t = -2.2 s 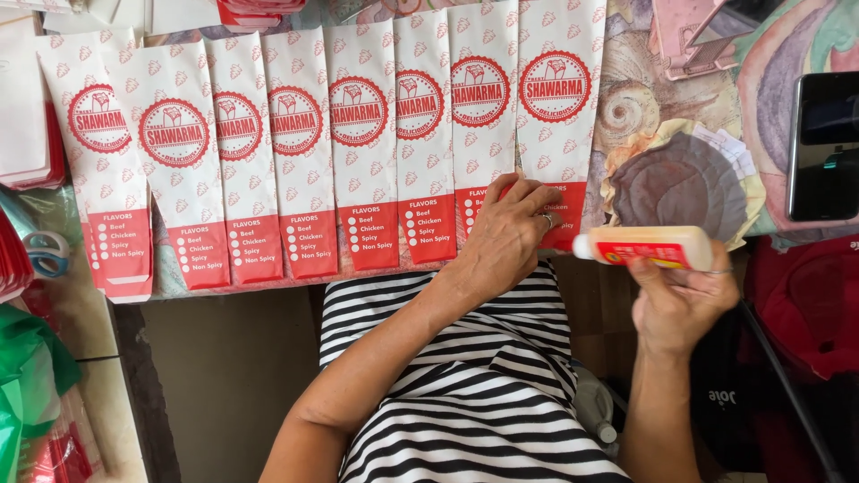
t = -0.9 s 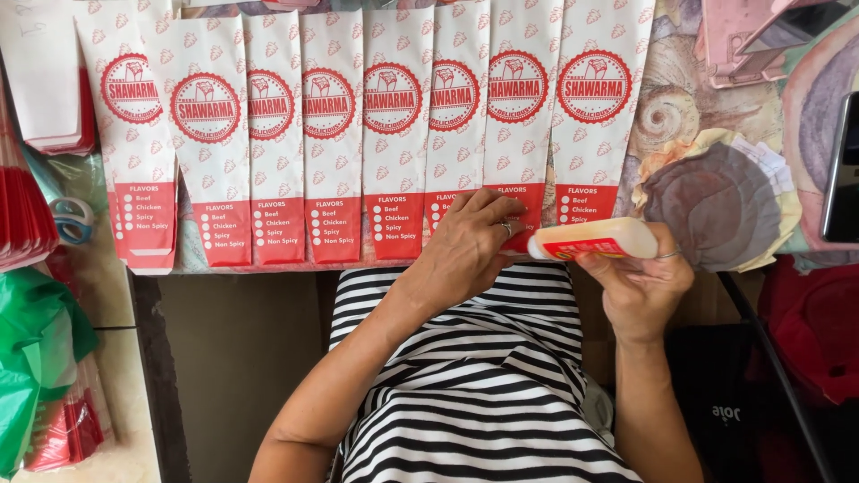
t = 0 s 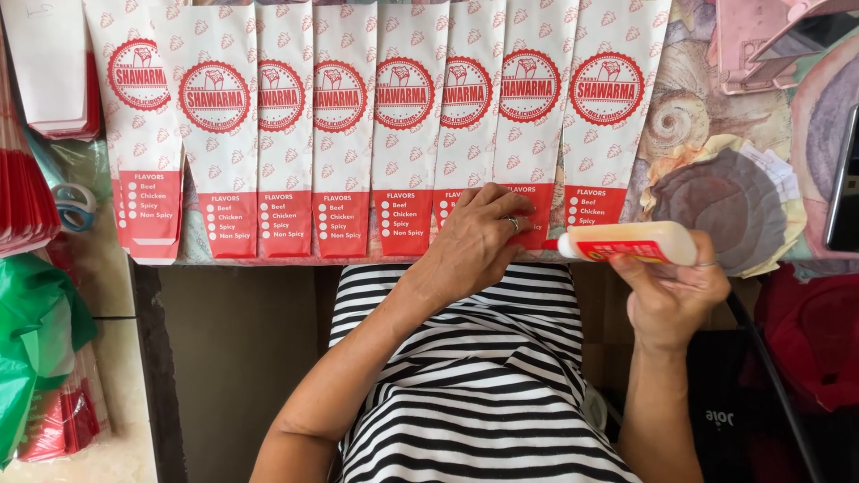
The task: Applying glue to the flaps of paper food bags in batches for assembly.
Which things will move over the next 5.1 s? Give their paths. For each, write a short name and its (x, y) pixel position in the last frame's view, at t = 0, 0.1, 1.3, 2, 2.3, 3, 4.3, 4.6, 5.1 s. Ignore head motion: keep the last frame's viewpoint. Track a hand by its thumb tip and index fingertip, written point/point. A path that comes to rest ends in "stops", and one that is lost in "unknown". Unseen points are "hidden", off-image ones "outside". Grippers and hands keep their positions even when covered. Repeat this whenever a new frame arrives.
white glue bottle: (627, 244) (628, 247) (647, 250) (516, 240) (549, 241) (536, 241) (559, 228) (509, 225) (445, 236)
left hand: (525, 242)/(530, 229) (521, 235)/(530, 228) (497, 239)/(521, 212) (448, 267)/(455, 231) (449, 268)/(454, 229) (458, 241)/(458, 228) (407, 243)/(407, 234) (406, 263)/(406, 235) (396, 271)/(403, 232)
right hand: (614, 252)/(651, 245) (618, 256)/(658, 254) (642, 259)/(683, 247) (510, 254)/(540, 232) (541, 255)/(573, 231) (523, 256)/(557, 233) (548, 240)/(589, 211) (503, 241)/(535, 211) (440, 251)/(463, 224)

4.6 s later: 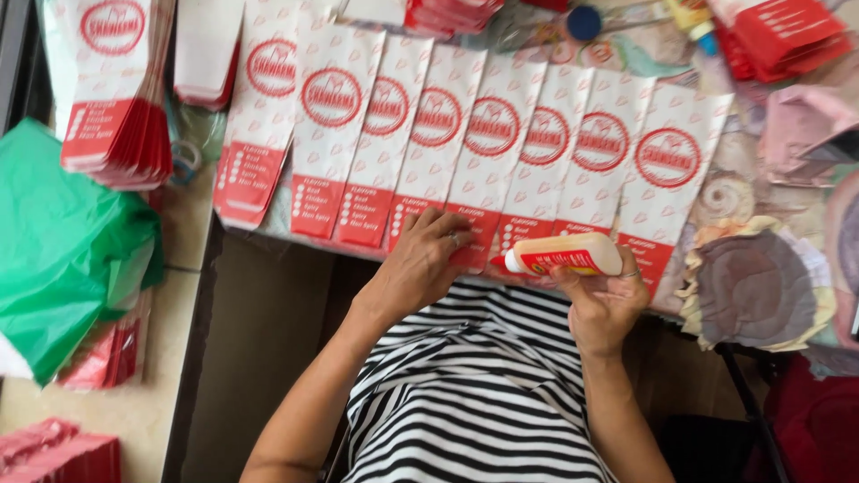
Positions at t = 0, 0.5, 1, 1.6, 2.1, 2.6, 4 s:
white glue bottle: (564, 256) (506, 253) (516, 256) (550, 261) (514, 254) (513, 259) (557, 271)
left hand: (463, 272)/(469, 247) (453, 277)/(470, 242) (451, 280)/(464, 243) (462, 264)/(465, 242) (452, 245)/(463, 246) (446, 240)/(463, 246) (448, 262)/(473, 229)
right hand: (556, 269)/(591, 248) (499, 266)/(525, 246) (513, 270)/(539, 248) (544, 272)/(574, 255) (506, 265)/(533, 248) (504, 270)/(533, 257) (544, 280)/(589, 262)

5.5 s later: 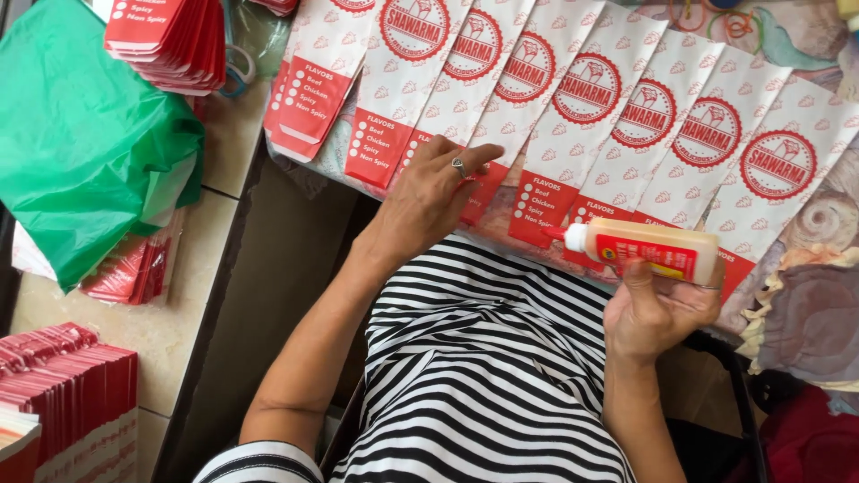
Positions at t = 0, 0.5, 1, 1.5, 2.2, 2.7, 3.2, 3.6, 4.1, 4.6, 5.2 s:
white glue bottle: (642, 250) (552, 217) (527, 215) (547, 220) (563, 224) (544, 221) (520, 216) (570, 219) (483, 184) (505, 189) (513, 193)
left hand: (474, 177)/(496, 150) (456, 229)/(481, 169) (450, 227)/(477, 162) (446, 233)/(473, 159) (461, 216)/(472, 156) (451, 198)/(477, 163) (458, 181)/(490, 144) (413, 168)/(427, 135) (401, 210)/(413, 139) (399, 210)/(406, 129) (410, 201)/(402, 126)
right hand: (634, 256)/(684, 248) (539, 233)/(581, 215) (517, 228)/(551, 210) (538, 237)/(573, 216) (554, 240)/(591, 224) (533, 232)/(566, 216) (509, 230)/(544, 213) (560, 227)/(601, 222) (474, 201)/(504, 180) (499, 208)/(527, 186) (505, 209)/(540, 189)

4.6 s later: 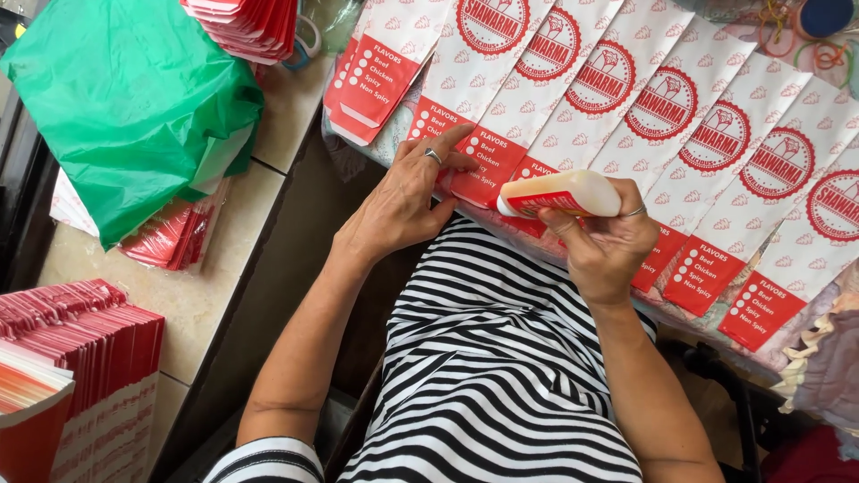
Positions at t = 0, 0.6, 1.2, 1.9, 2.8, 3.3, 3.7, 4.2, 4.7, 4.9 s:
white glue bottle: (560, 196) (568, 200) (555, 200) (587, 190) (456, 129) (460, 134) (519, 148) (472, 144) (490, 152) (462, 132)
left hand: (448, 204)/(472, 123) (459, 196)/(466, 119) (448, 182)/(471, 124) (441, 151)/(467, 107) (400, 177)/(392, 89) (400, 179)/(388, 88) (411, 167)/(387, 86) (393, 144)/(382, 90) (393, 138)/(387, 89) (387, 150)/(395, 81)
right hand: (551, 214)/(584, 195) (558, 216)/(597, 200) (545, 215)/(579, 199) (574, 200)/(620, 181) (441, 144)/(471, 121) (449, 150)/(477, 125) (506, 167)/(540, 144) (458, 161)/(490, 143) (476, 166)/(510, 153) (446, 148)/(476, 125)

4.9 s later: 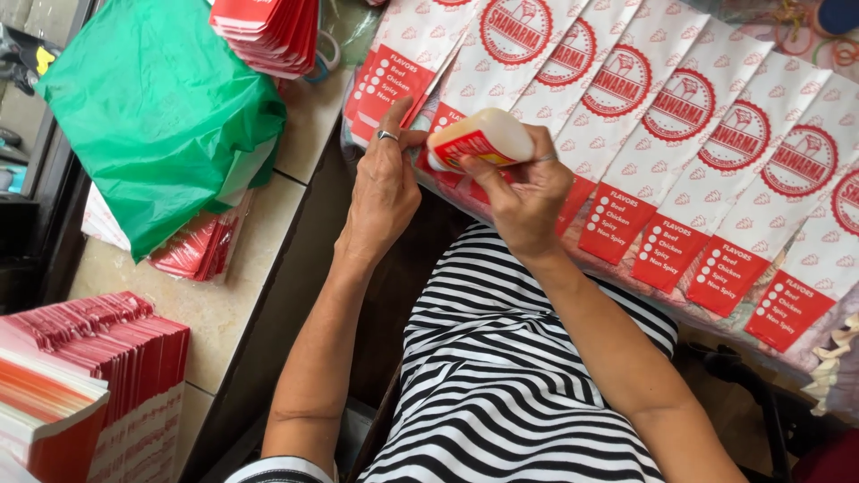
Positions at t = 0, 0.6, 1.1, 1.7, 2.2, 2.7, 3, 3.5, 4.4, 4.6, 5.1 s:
white glue bottle: (479, 142) (824, 279) outside stops
shawarma paper bag: (828, 241) (828, 241) (828, 241) (831, 234) (832, 236) (839, 238) (838, 237) (845, 235) outside stops
left hand: (404, 161)/(413, 95) (470, 128)/(461, 88) (662, 245)/(681, 240) (780, 340)/(790, 332) (783, 334)/(762, 332) (761, 326)/(764, 325) (753, 315)/(769, 313) (747, 320)/(761, 309) (719, 308)/(756, 300) (719, 306)/(743, 297) (711, 308)/(706, 304)
right hand: (463, 158)/(493, 135) outside outside (805, 354)/(816, 350) (817, 346)/(817, 348) (803, 330)/(840, 338) (815, 334)/(836, 339) (806, 326)/(835, 335) (794, 330)/(806, 316) (741, 319)/(759, 302) (746, 326)/(746, 322)

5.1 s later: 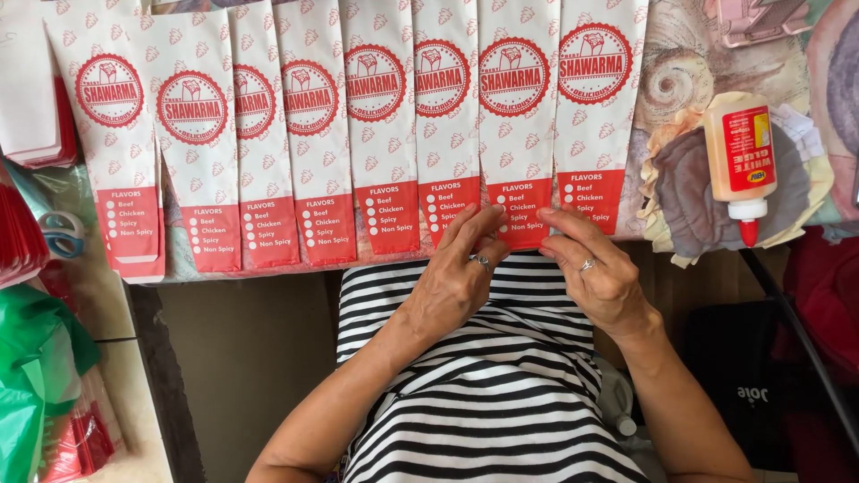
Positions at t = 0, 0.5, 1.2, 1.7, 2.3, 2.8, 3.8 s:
left hand: (503, 246)/(502, 243) (506, 241)/(502, 239) (512, 232)/(502, 219) (525, 232)/(510, 216) (466, 250)/(474, 235) (441, 255)/(439, 247) (431, 244)/(428, 226)
right hand: (544, 243)/(541, 240) (533, 229)/(550, 227) (541, 220)/(546, 216) (536, 222)/(543, 214) (556, 219)/(549, 215) (469, 251)/(469, 240) (461, 232)/(472, 225)

